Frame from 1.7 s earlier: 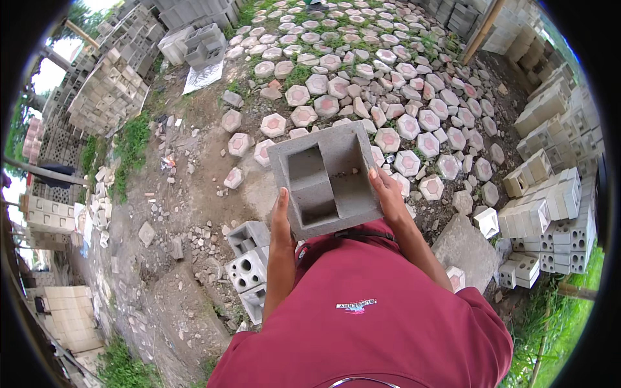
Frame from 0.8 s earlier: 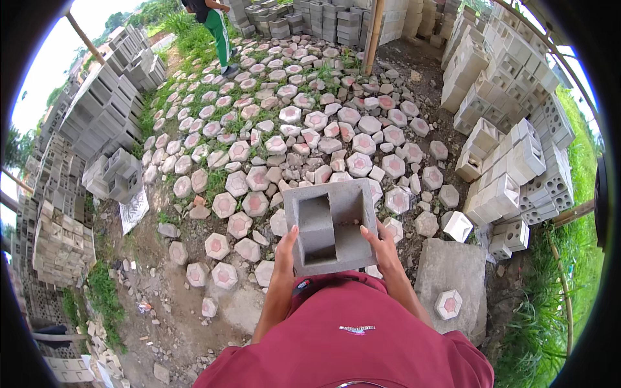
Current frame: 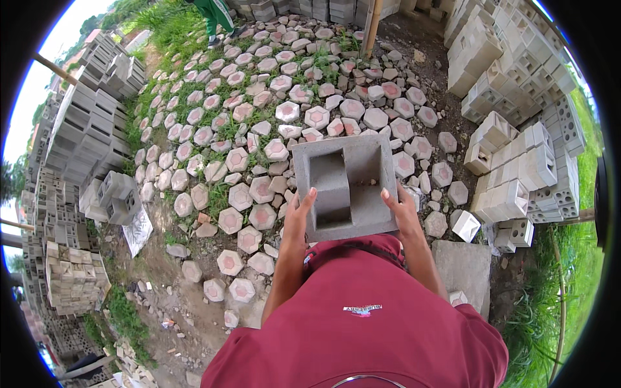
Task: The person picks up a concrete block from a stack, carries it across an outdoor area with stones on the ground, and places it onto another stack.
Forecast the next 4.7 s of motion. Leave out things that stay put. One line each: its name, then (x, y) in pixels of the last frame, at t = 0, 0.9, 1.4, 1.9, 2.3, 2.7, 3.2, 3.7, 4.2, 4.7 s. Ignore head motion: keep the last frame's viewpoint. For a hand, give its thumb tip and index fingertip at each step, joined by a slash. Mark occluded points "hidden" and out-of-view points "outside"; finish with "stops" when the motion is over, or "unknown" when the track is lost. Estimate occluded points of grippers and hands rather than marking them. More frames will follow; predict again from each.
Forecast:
gray square concrete ventilation block: (345, 187) (337, 59) (301, 34) (274, 11) (272, 0) outside outside outside outside outside
left hand: (310, 188)/(313, 187) (317, 67)/(315, 69) (284, 39)/(286, 42) (259, 16)/(261, 19) (259, 5)/(260, 8) outside outside outside outside outside
right hand: (384, 191)/(386, 178) (360, 58)/(364, 56) (318, 33)/(324, 33) (284, 4)/(296, 9) outside outside outside outside outside outside

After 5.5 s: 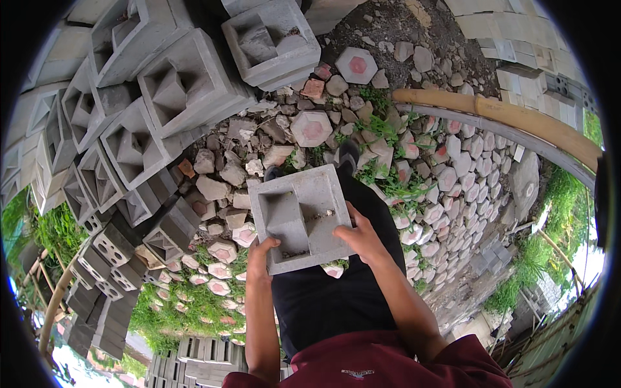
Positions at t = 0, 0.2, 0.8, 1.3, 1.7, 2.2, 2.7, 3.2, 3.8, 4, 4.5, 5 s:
gray square concrete ventilation block: (301, 218) (317, 198) (370, 109) (343, 74) (331, 52) (320, 48) stops
left hand: (276, 241)/(276, 232) (289, 221)/(288, 214) (354, 127)/(349, 126) (331, 83)/(327, 86) (321, 67)/(322, 73) (311, 64)/(312, 64) (303, 64)/(306, 67) (331, 75)/(329, 76) (346, 74)/(335, 71) (350, 72)/(333, 72) (356, 67)/(349, 69) (363, 69)/(360, 70)
right hand: (336, 231)/(339, 202) (350, 210)/(352, 184) (397, 117)/(389, 105) (364, 79)/(364, 73) (349, 59)/(349, 56) (336, 51)/(339, 45) (329, 49)/(336, 45) (349, 56)/(357, 53) (364, 72)/(374, 63) (361, 72)/(370, 66) (366, 59)/(374, 60) (367, 61)/(369, 47)

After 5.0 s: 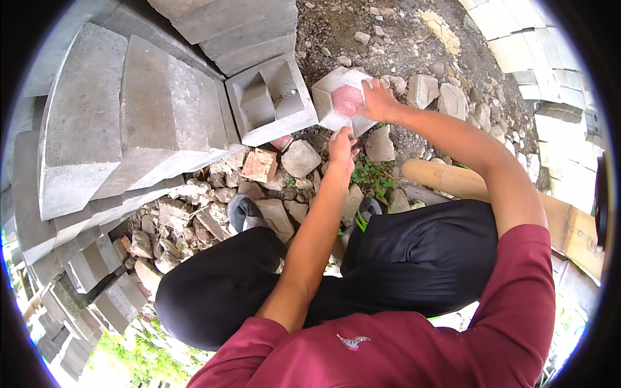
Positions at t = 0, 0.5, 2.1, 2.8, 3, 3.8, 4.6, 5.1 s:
hexagonal paver with pink center: (346, 101) (351, 101) (360, 93) stops
left hand: (351, 127)/(348, 128) (342, 123)/(343, 123) (264, 124)/(280, 127) (256, 126)/(267, 132) (258, 127)/(268, 132) (281, 157)/(278, 157) (335, 224)/(330, 208) (430, 350)/(429, 335)
right hand: (360, 111)/(366, 85) (353, 92)/(379, 77) (297, 83)/(314, 89) (304, 101)/(318, 97) (303, 102)/(316, 99) (319, 127)/(343, 115) (389, 255)/(390, 254) (429, 372)/(428, 367)

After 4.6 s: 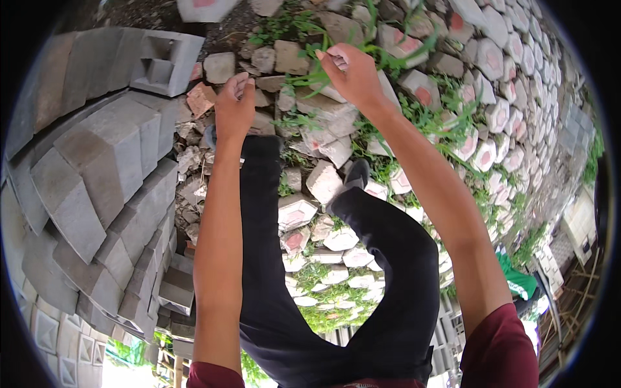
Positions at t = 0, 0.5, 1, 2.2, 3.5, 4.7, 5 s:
left hand: (252, 80)/(247, 75) (459, 126)/(445, 107) (565, 274)/(565, 256) unknown
right hand: (321, 59)/(329, 59) (502, 170)/(498, 165) (529, 319)/(530, 315) unknown

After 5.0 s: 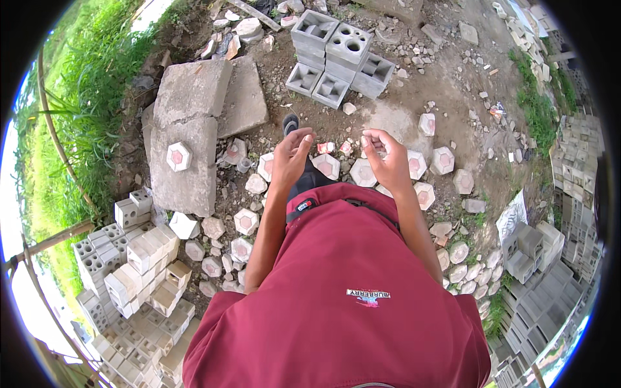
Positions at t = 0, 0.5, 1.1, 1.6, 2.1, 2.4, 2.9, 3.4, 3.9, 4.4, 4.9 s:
gray square concrete ventilation block: (330, 90) (330, 90) (330, 90) (328, 87) (332, 97) (335, 97) (361, 81) (375, 70) (339, 102) (357, 173) (363, 282)
left hand: (308, 136)/(309, 130) (265, 25)/(268, 25) (303, 72)/(302, 75) (312, 96)/(308, 99) (320, 104)/(318, 108) (320, 100)/(316, 101) (334, 58)/(336, 74) (356, 31)/(367, 49) (350, 75)/(346, 87) (382, 146)/(373, 152) (396, 260)/(386, 254)
right hand: (365, 142)/(367, 134) (329, 56)/(335, 54) (331, 79)/(336, 80) (335, 95)/(345, 98) (339, 106)/(347, 108) (339, 114)/(346, 116) (363, 100)/(372, 106) (376, 124)/(378, 129) (323, 115)/(329, 136) (333, 185)/(335, 201) (337, 290)/(332, 291)

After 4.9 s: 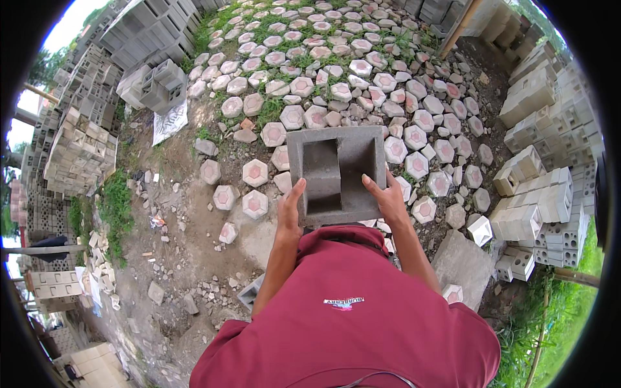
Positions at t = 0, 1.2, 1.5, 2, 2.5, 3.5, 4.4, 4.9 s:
gray square concrete ventilation block: (338, 175) (382, 38) (377, 23) outside outside outside outside outside
left hand: (300, 183)/(308, 182) (356, 34)/(357, 50) (358, 17)/(361, 29) outside/(374, 2) outside outside outside outside
right hand: (364, 179)/(370, 166) (396, 42)/(402, 50) (391, 26)/(394, 31) outside outside outside outside outside

